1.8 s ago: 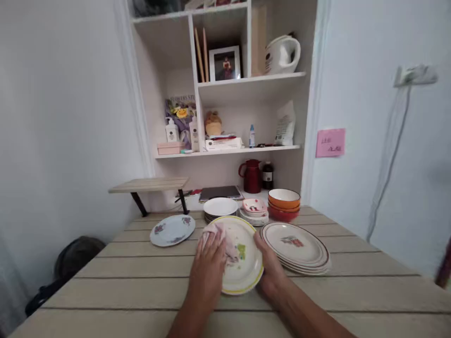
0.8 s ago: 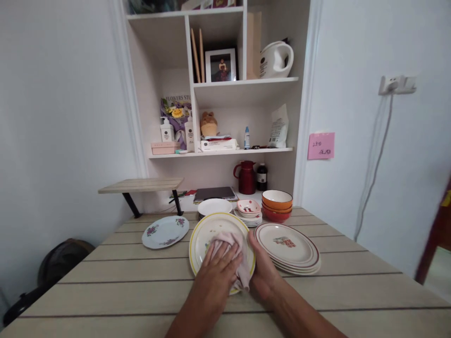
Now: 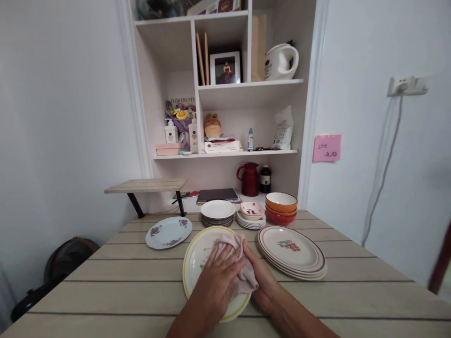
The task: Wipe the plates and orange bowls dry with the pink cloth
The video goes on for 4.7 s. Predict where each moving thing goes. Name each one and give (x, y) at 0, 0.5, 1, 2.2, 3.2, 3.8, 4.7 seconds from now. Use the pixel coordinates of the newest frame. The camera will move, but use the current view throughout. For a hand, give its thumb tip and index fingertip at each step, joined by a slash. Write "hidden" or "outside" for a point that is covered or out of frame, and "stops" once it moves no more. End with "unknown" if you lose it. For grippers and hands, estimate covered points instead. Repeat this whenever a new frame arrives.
yellow-rimmed cream plate: (218, 273) (240, 241) (228, 264) (235, 247) (235, 245) (223, 267) (220, 263)
pink cloth: (236, 261) (226, 255) (215, 250) (226, 259) (231, 261) (213, 248) (209, 248)
left hand: (237, 281)/(249, 258) (227, 270)/(238, 254) (221, 265)/(229, 246) (232, 273)/(239, 253) (234, 276)/(245, 257) (218, 258)/(222, 239) (212, 256)/(218, 237)
right hand: (240, 240)/(222, 245) (261, 229)/(246, 230) (245, 237)/(231, 239) (256, 231)/(242, 231) (258, 230)/(241, 231) (242, 240)/(225, 243) (241, 240)/(223, 243)

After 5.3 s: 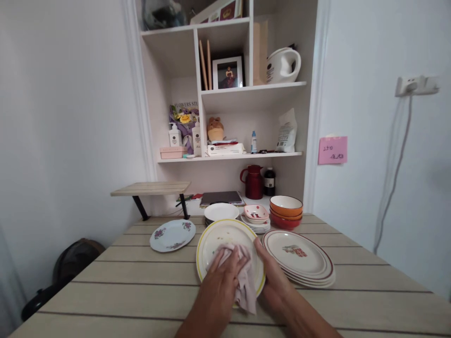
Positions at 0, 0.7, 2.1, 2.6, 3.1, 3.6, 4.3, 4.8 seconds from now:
yellow-rimmed cream plate: (230, 261) (222, 278) (229, 261) (224, 274) (230, 264) (225, 275) (227, 266) (219, 290)
pink cloth: (237, 272) (230, 256) (243, 284) (213, 255) (240, 280) (211, 259) (241, 279) (224, 259)
left hand: (230, 279)/(242, 253) (229, 273)/(236, 246) (247, 294)/(255, 265) (211, 266)/(215, 239) (231, 289)/(250, 265) (208, 269)/(215, 243) (237, 289)/(251, 264) (224, 276)/(227, 245)
right hand: (253, 239)/(235, 242) (243, 247)/(224, 249) (252, 240)/(233, 247) (244, 245)/(223, 251) (252, 240)/(235, 243) (244, 246)/(224, 252) (246, 244)/(229, 249) (237, 254)/(219, 258)

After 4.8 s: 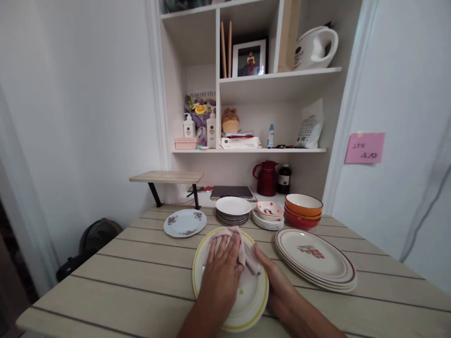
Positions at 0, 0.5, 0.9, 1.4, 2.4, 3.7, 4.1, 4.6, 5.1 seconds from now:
yellow-rimmed cream plate: (230, 278) (239, 258) (253, 244) (238, 266) (260, 234) (246, 251) (297, 256) (330, 253) hidden
pink cloth: (236, 249) (249, 267) (236, 257) (213, 243) (243, 260) (243, 261) (233, 265) (234, 267) (237, 275)
left hand: (236, 266)/(241, 236) (254, 286)/(261, 256) (244, 269)/(248, 246) (220, 250)/(219, 228) (246, 276)/(256, 253) (256, 298)/(268, 268) (226, 274)/(245, 263) (225, 278)/(244, 266) (228, 282)/(247, 273)
right hand: (250, 245)/(231, 248) (260, 239)/(244, 240) (276, 233)/(259, 233) (256, 241)/(238, 243) (282, 229)/(265, 225) (267, 235)/(251, 236) (312, 242)/(302, 245) (345, 242)/(339, 242) unknown

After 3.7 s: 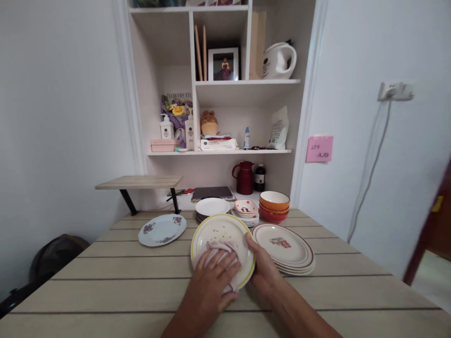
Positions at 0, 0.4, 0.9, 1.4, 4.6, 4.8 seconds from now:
yellow-rimmed cream plate: (223, 253) (269, 251) (295, 244) hidden (285, 245) (285, 245)
pink cloth: (222, 263) (212, 269) (213, 271) (216, 278) hidden hidden
white plate with purple flowers: (162, 229) (162, 229) (162, 229) (162, 229) (197, 235) (215, 231)
left hand: (234, 297)/(244, 267) (205, 279)/(223, 265) (204, 284)/(223, 267) (208, 287)/(226, 274) unknown
right hand: (243, 234)/(229, 237) (282, 236)/(275, 240) (307, 232)/(303, 233) unknown

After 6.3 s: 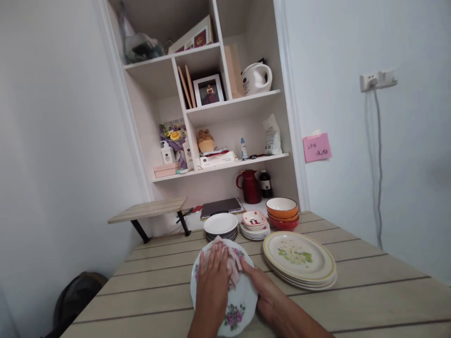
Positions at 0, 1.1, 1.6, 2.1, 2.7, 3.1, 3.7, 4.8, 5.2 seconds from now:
pink cloth: (224, 260) (220, 268) (219, 259) (224, 272) (230, 299) (216, 274) (242, 255) (229, 273) (224, 289)
white plate with purple flowers: (225, 286) (236, 264) (235, 270) (236, 273) (237, 288) (227, 277) (236, 286) (218, 268) (217, 268)
left hand: (221, 272)/(228, 250) (224, 274)/(221, 255) (228, 266)/(226, 245) unknown
right hand: (236, 256)/(228, 259) (255, 240)/(240, 244) (249, 247)/(236, 252) (247, 250)/(235, 258) (245, 251)/(250, 235) (222, 307)/(206, 281) (244, 268)/(241, 256) (233, 289)/(230, 283) (227, 308)/(224, 302)

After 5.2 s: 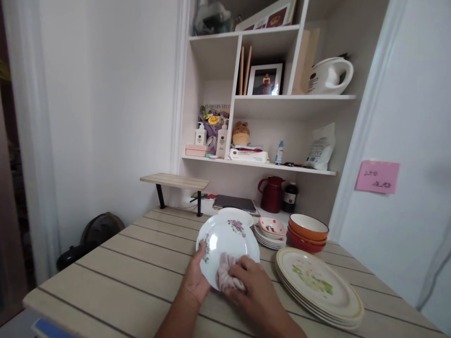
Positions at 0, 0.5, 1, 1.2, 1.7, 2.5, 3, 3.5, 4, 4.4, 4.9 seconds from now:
pink cloth: (230, 272) (254, 239) (241, 238) (235, 240) (248, 239) (247, 247) (239, 231) (242, 239) (213, 268) (239, 244) (225, 252)
white plate with purple flowers: (228, 252) (238, 267) (240, 274) (246, 276) (230, 257) (233, 261) (233, 265) (231, 255) (232, 257) (233, 261) (247, 277)
left hand: (209, 240)/(222, 237) (218, 248)/(231, 246) (224, 251)/(236, 249) (225, 251)/(237, 250) (209, 246)/(222, 239) (215, 246)/(228, 243) (219, 248)/(230, 243) (212, 246)/(223, 238) (211, 244)/(222, 244) (214, 245)/(227, 239) (220, 247)/(237, 247)
right hand: (229, 290)/(227, 284) (257, 253)/(254, 244) (246, 251)/(237, 242) (239, 252)/(227, 244) (257, 254)/(244, 241) (253, 260)/(243, 247) (239, 246)/(235, 229) (245, 246)/(236, 235) (219, 274)/(212, 266) (241, 248)/(238, 238) (230, 261)/(224, 254)

